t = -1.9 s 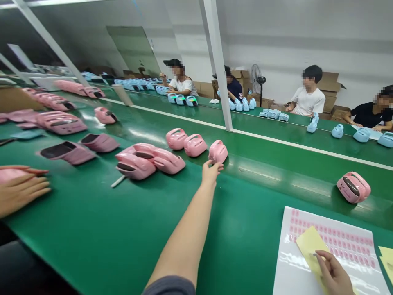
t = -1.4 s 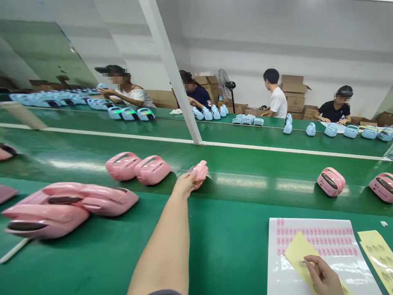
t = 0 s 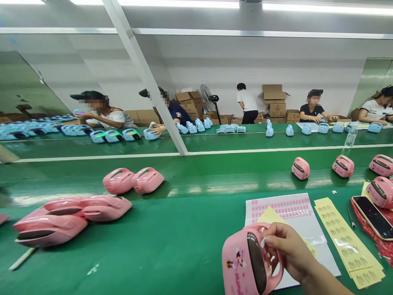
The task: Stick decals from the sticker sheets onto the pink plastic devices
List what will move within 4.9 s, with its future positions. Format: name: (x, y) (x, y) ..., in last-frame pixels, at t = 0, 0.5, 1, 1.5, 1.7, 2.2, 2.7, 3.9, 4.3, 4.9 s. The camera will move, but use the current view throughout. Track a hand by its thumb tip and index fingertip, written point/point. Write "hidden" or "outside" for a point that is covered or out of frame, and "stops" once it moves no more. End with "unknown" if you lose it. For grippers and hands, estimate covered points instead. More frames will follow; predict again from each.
pink plastic device with handle: (249, 262) (253, 241) (260, 234) (256, 233) (256, 233) (256, 233) (257, 233) (245, 243) (241, 243) (234, 239)
right hand: (265, 242)/(266, 243) (290, 218)/(291, 224) (267, 228)/(272, 231) (266, 230)/(271, 234) (266, 229)/(271, 234) (269, 233)/(266, 238) (270, 231)/(271, 235) (291, 219)/(290, 222) (264, 206)/(261, 198) (259, 216)/(260, 217)

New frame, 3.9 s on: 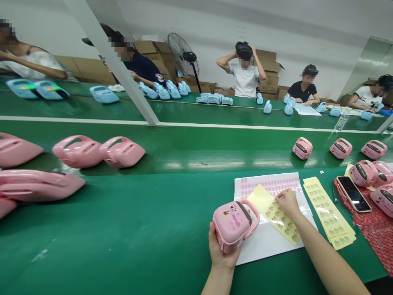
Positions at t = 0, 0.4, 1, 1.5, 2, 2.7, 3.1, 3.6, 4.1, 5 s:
pink plastic device with handle: (234, 225) (232, 225) (223, 220) (238, 220) (238, 219) (229, 228) (237, 228) (252, 237) (252, 238) (264, 230)
left hand: (214, 222)/(225, 208) (211, 226)/(233, 209) (202, 225)/(223, 204) (219, 220)/(236, 206) (222, 218)/(237, 204) (216, 226)/(230, 209) (248, 245)/(224, 210) (252, 258)/(246, 220) (251, 263)/(242, 223) unknown
right hand: (278, 197)/(277, 200) (252, 185)/(249, 177) (248, 196)/(249, 197) (247, 215)/(251, 216) (247, 215)/(251, 216) (245, 183)/(241, 184) (243, 200)/(247, 200) (253, 231)/(258, 228) (256, 228)/(254, 231) (269, 208)/(275, 212)

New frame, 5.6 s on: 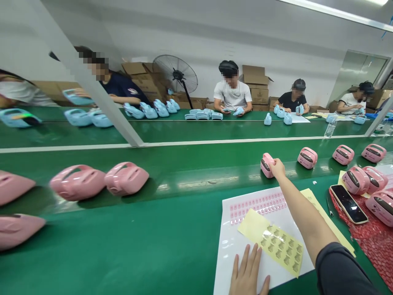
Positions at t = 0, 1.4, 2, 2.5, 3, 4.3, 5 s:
pink plastic device with handle: (268, 166) (281, 165) stops
pink plastic device with handle: (127, 179) (127, 179) (116, 185) (134, 176) (192, 216) (241, 269) (236, 274)
yellow sticker sheet: (272, 241) (274, 233) (269, 234) stops
left hand: (260, 272)/(261, 247) (267, 278)/(270, 251) (136, 188)/(136, 187) (145, 173)/(149, 173) (225, 230)/(228, 223) (239, 243)/(230, 222) (239, 246)/(227, 227)
right hand: (271, 164)/(271, 162) (271, 217)/(270, 219) (262, 236)/(267, 218) (261, 234)/(268, 213) (261, 224)/(270, 202) (262, 229)/(265, 233) (255, 236)/(256, 240)

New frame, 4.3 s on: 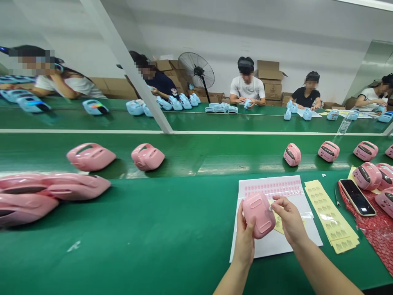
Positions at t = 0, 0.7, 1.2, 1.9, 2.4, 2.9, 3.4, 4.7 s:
pink plastic device with handle: (259, 216) (257, 214) (256, 213) (255, 214) (241, 220) (240, 222) (241, 221) (247, 217)
left hand: (252, 212)/(244, 198) (252, 215)/(241, 202) (251, 216)/(240, 201) (250, 215)/(240, 203) (230, 222)/(234, 206) (227, 223)/(237, 209) (226, 223)/(233, 209) (235, 225)/(255, 203)
right hand: (272, 204)/(274, 209) (266, 207)/(266, 212) (265, 206)/(265, 212) (261, 224)/(257, 225) (274, 210)/(273, 212) (300, 179)/(300, 174) (299, 181)/(298, 178) (263, 208)/(264, 212)

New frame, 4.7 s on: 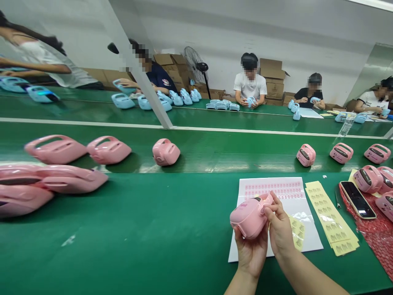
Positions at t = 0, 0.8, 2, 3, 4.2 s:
pink plastic device with handle: (251, 217) (251, 219) (256, 223) (247, 225) (264, 226)
left hand: (235, 225)/(256, 203) (237, 227)/(259, 202) (239, 229)/(262, 213) (231, 232)/(248, 216) (259, 241)/(260, 212)
right hand: (265, 209)/(265, 212) (263, 211)/(264, 217) (270, 216)/(260, 220) (295, 184)/(297, 187) (266, 218)/(268, 220)

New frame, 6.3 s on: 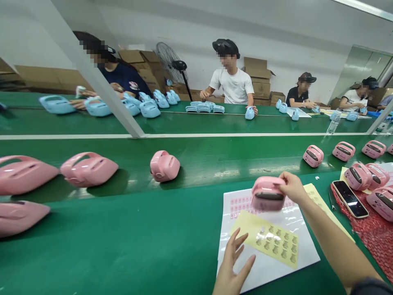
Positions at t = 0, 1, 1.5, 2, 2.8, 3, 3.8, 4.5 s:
pink plastic device with handle: (268, 194) (286, 159) stops
yellow sticker sheet: (267, 238) (267, 238) (256, 262) (251, 258) (242, 259) (238, 262) (239, 253) (231, 258)
white sheet of pink stickers: (265, 234) (260, 221) (260, 230) (261, 236) (255, 234) (254, 235) (253, 227) (249, 233)
left hand: (247, 253)/(239, 229) (266, 211)/(258, 188) (274, 217)/(265, 194) (275, 214)/(261, 206) (256, 200)/(248, 205) (247, 198)/(240, 210) (222, 203)/(215, 198) (225, 207)/(226, 204)
right hand: (278, 185)/(280, 185) (292, 188)/(288, 193) unknown

